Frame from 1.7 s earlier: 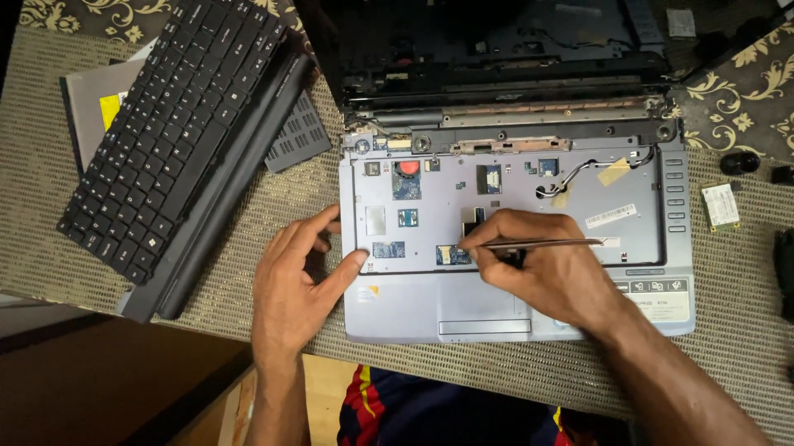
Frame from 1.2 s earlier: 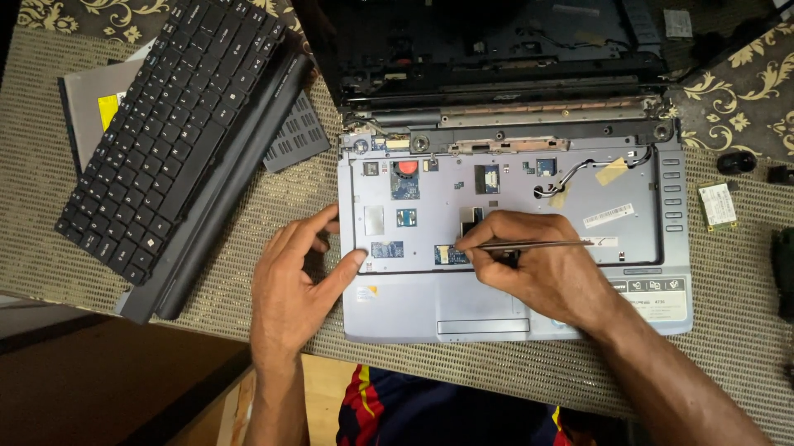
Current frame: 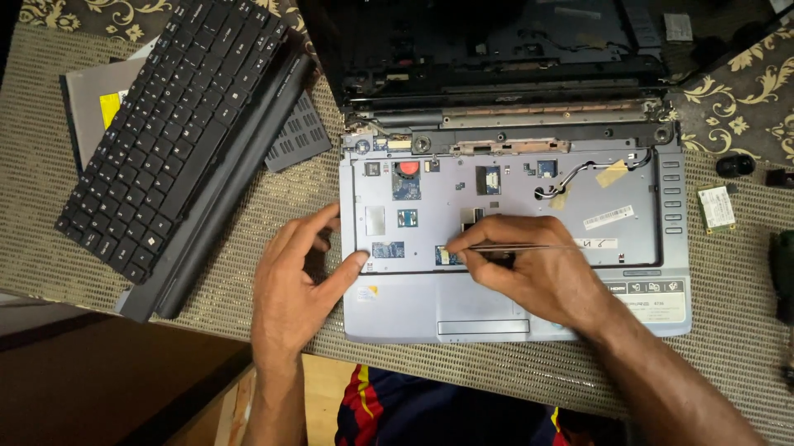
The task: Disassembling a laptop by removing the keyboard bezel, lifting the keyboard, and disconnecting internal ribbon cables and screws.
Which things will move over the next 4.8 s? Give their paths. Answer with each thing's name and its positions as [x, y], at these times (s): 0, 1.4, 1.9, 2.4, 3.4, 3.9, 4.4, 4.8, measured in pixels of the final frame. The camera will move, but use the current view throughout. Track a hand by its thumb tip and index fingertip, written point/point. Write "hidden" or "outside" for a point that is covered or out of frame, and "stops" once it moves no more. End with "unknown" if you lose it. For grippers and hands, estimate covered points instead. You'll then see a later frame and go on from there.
metal tweezers: [514, 248] [523, 257] [524, 253] [525, 257] [528, 258] [525, 251] [516, 249] [506, 249]
left hand: [361, 262]/[332, 205] [433, 277]/[445, 261] [435, 281]/[445, 249] [436, 292]/[449, 276] [442, 285]/[439, 245] [441, 283]/[443, 262] stops
right hand: [460, 254]/[450, 252] [473, 264]/[459, 262] [474, 263]/[460, 260] [473, 267]/[459, 266] [469, 268]/[459, 265] [472, 258]/[458, 255] [465, 257]/[452, 253] [474, 254]/[458, 251]

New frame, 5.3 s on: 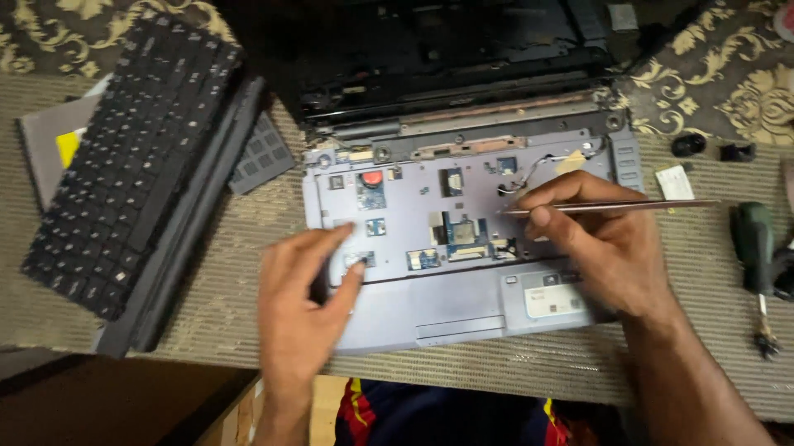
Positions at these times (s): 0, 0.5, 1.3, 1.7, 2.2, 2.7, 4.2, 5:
metal tweezers: [610, 207] [520, 252] [513, 241] [658, 216] [621, 226] [581, 224] [565, 222] [586, 227]
left hand: [363, 271]/[347, 232] [347, 273]/[314, 226] [339, 270]/[310, 224] [340, 269]/[309, 222] [341, 269]/[308, 223] [341, 269]/[308, 223] [340, 270]/[310, 223] [491, 254]/[494, 247]
right hand: [532, 212]/[523, 205] [470, 265]/[459, 256] [471, 254]/[462, 247] [594, 222]/[583, 215] [554, 241]/[544, 234] [532, 235]/[534, 238] [511, 235]/[510, 236] [550, 234]/[549, 238]

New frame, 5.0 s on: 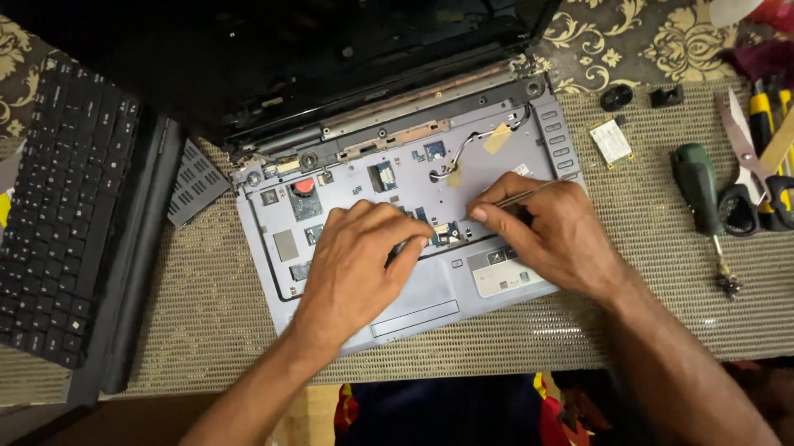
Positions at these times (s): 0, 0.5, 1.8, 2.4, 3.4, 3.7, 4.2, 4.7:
left hand: [425, 241]/[431, 234] [426, 239]/[431, 236] [439, 256]/[440, 235] [437, 256]/[443, 236] [387, 250]/[391, 235] [255, 256]/[238, 229] [251, 272]/[241, 246] [251, 272]/[242, 246]
right hand: [475, 212]/[481, 216] [461, 218]/[466, 218] [476, 210]/[491, 232] [470, 217]/[468, 215] [469, 223]/[462, 219] [465, 226]/[462, 221] [465, 227]/[462, 223] [452, 232]/[450, 227]

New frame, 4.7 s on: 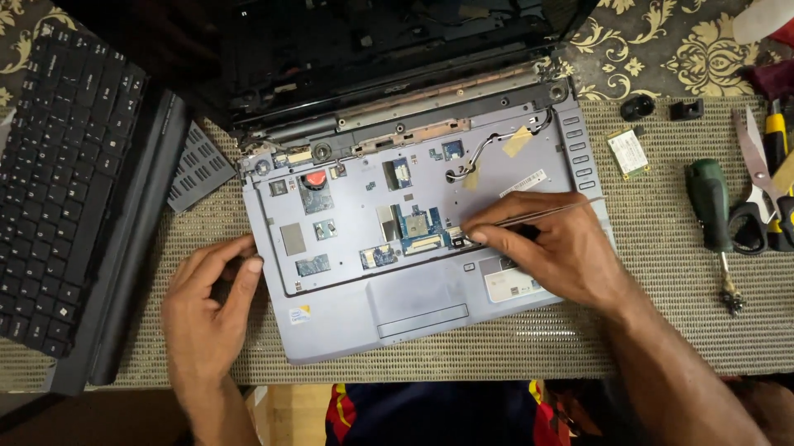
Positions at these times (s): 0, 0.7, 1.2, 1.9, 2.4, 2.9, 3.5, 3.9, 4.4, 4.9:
metal tweezers: [527, 217] [558, 221] [554, 231] [548, 247] [382, 116] [352, 123] [348, 129] [357, 117] [346, 131] [338, 128]

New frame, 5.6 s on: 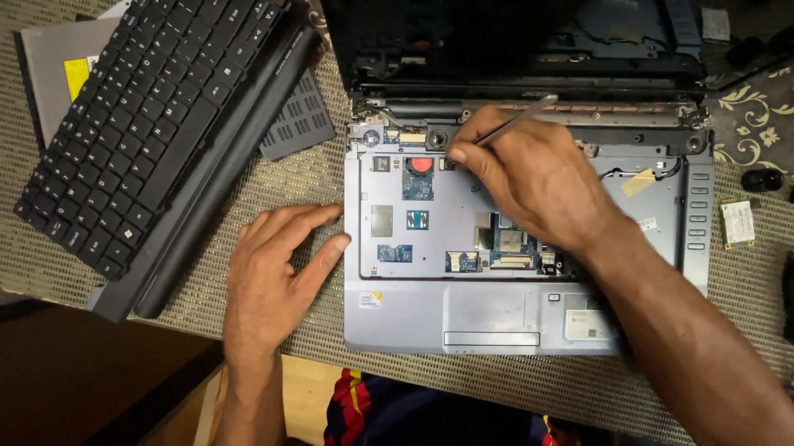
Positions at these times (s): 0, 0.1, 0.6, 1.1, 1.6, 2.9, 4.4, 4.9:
metal tweezers: [502, 129] [494, 133] [643, 122] [561, 186] [571, 195] [487, 347] [611, 335] [586, 176]
left hand: [344, 248]/[336, 212] [344, 248]/[336, 212] [343, 247]/[336, 212] [344, 249]/[336, 213] [342, 251]/[335, 212] [498, 352]/[502, 343] [449, 293]/[458, 275] [347, 236]/[340, 207]
right hand: [452, 150]/[455, 152] [452, 150]/[459, 154] [587, 154]/[550, 167] [504, 191]/[496, 159] [515, 207]/[503, 177] [510, 373]/[523, 364] [586, 346]/[552, 302] [523, 199]/[522, 158]

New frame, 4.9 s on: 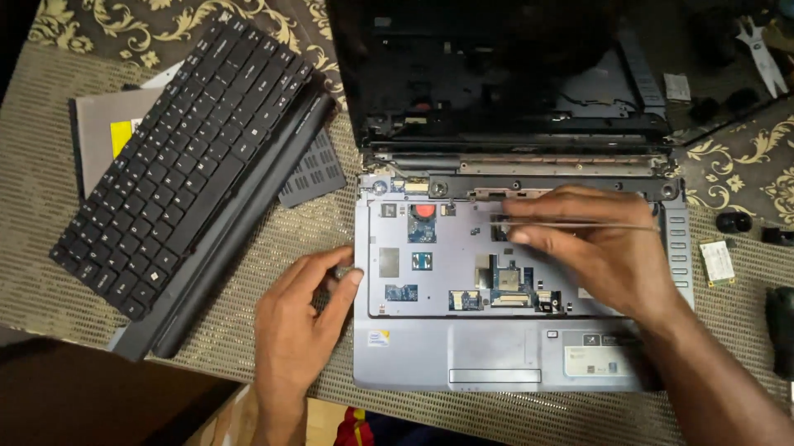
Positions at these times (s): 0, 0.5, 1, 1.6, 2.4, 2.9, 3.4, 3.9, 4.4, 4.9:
metal tweezers: [568, 224] [524, 227] [522, 231] [522, 203] [537, 208] [736, 290] [696, 306] stops
green-handled screwdriver: [784, 353] [784, 353] [784, 353] [784, 353] [784, 353] [784, 353] [784, 353] outside outside outside
left hand: [354, 279]/[348, 252] [353, 278]/[349, 251] [354, 280]/[348, 253] [353, 281]/[347, 254] [355, 281]/[347, 254] [356, 278]/[351, 252] [320, 263]/[312, 243] [351, 272]/[345, 250] [362, 271]/[352, 247] [359, 267]/[352, 247]
right hand: [513, 245]/[511, 210] [485, 244]/[474, 211] [482, 244]/[469, 215] [496, 217]/[492, 202] [491, 224]/[487, 208] [700, 302]/[719, 291] outside outside outside outside

